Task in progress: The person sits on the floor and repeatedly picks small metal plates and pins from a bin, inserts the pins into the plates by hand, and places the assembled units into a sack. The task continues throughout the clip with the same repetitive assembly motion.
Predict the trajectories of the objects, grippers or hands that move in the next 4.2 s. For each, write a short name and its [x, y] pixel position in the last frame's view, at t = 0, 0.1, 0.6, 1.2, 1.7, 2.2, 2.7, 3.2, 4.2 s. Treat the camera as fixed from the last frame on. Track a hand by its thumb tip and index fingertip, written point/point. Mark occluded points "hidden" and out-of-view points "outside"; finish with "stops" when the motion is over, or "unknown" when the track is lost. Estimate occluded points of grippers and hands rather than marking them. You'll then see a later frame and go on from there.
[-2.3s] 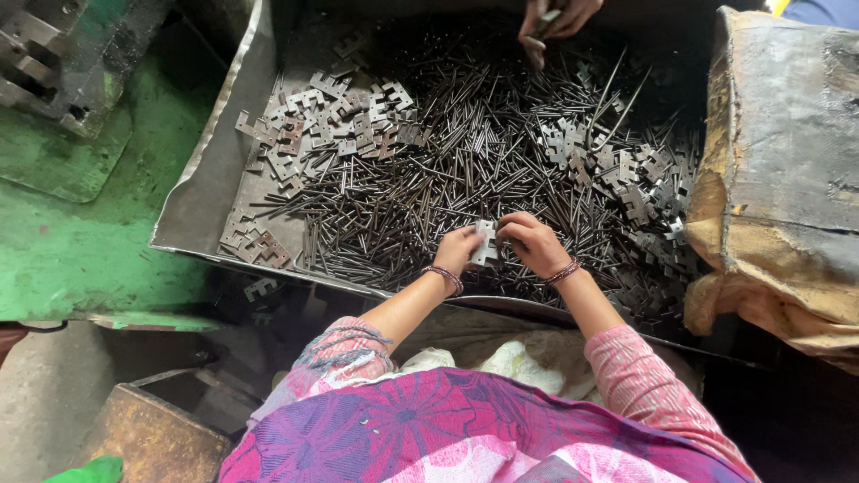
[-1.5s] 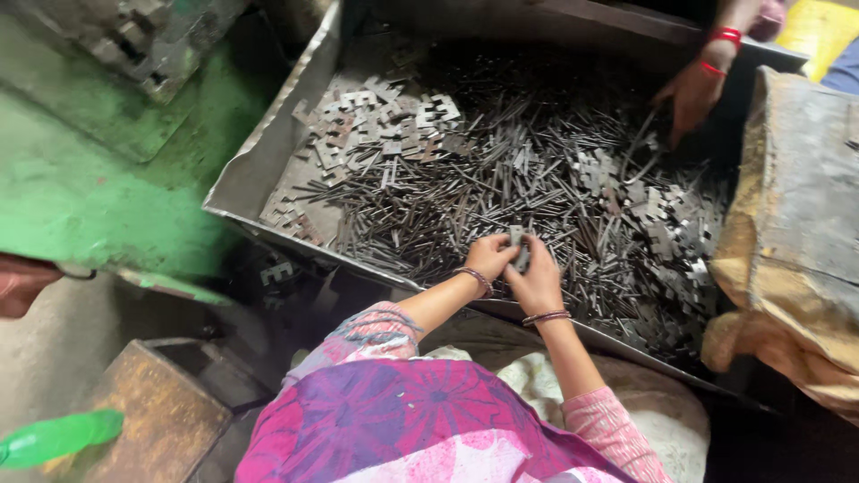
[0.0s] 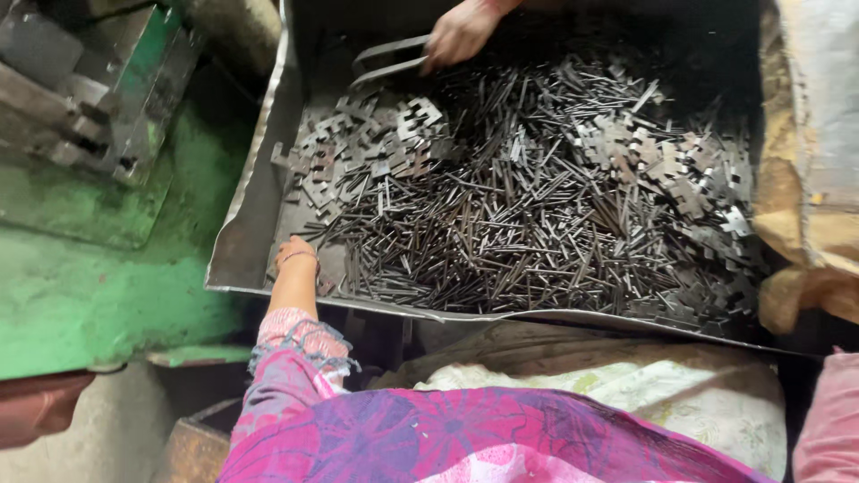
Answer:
notched metal hinge plate: hidden hidden hidden hidden [558, 230] [537, 217] [551, 248] [538, 229] [530, 258]
notched metal hinge plate: hidden hidden hidden hidden hidden hidden [690, 231] [661, 236] [590, 249]
left hand: [306, 258]/[287, 243] [307, 252]/[291, 238] [312, 266]/[298, 238] [478, 209]/[482, 203] [545, 234]/[541, 233] [529, 236]/[529, 236] [537, 253]/[537, 251] [544, 243]/[541, 228] [540, 262]/[536, 248]

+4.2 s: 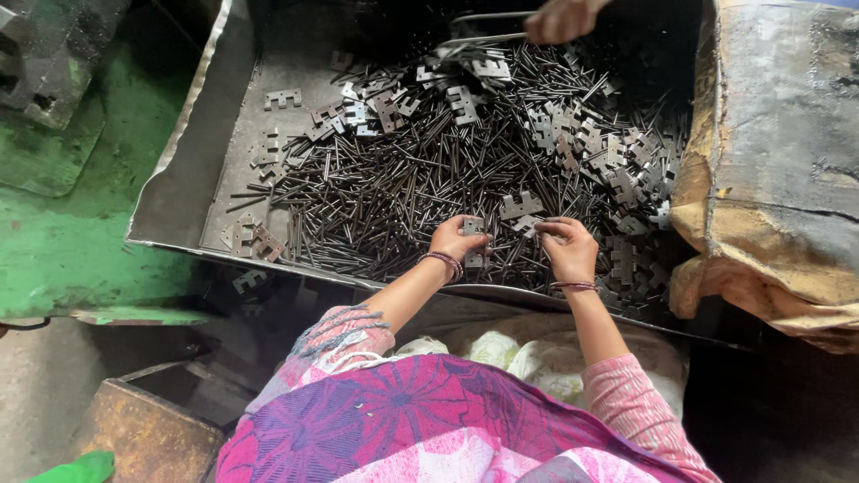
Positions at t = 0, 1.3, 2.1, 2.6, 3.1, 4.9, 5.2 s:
notched metal hinge plate: [529, 225] [489, 222] [491, 230] [490, 232] [491, 227] hidden hidden
left hand: [483, 238]/[481, 224] [469, 218]/[481, 206] [480, 225]/[482, 207] [481, 227]/[483, 209] [479, 215]/[486, 212] [263, 215]/[256, 208] [276, 247]/[226, 215]
right hand: [543, 237]/[538, 225] [480, 258]/[474, 229] [495, 227]/[503, 217] [493, 231]/[499, 218] [495, 233]/[503, 208] [635, 242]/[640, 214] [627, 255]/[627, 228]

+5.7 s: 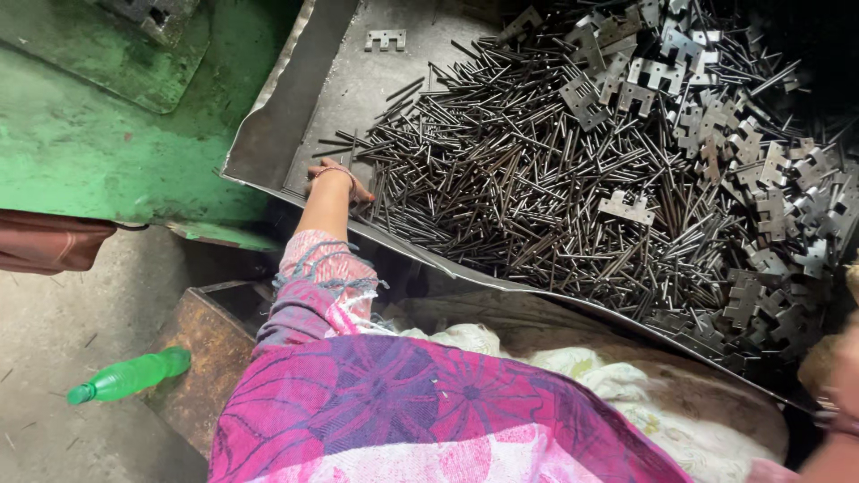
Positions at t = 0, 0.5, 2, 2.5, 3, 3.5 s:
shiny notched hinge plate: [627, 208] [627, 208] [627, 208] [632, 226] [650, 228] [651, 230]
left hand: [371, 198]/[321, 157] [352, 179]/[319, 149] [374, 179]/[337, 154] [437, 153]/[432, 136] [567, 210]/[567, 210] [564, 220]/[561, 218]
right hand: [796, 298]/[804, 264] [673, 286]/[673, 262] [645, 246]/[650, 219] [638, 238]/[633, 223] [645, 239]/[649, 226] [647, 240]/[651, 227]

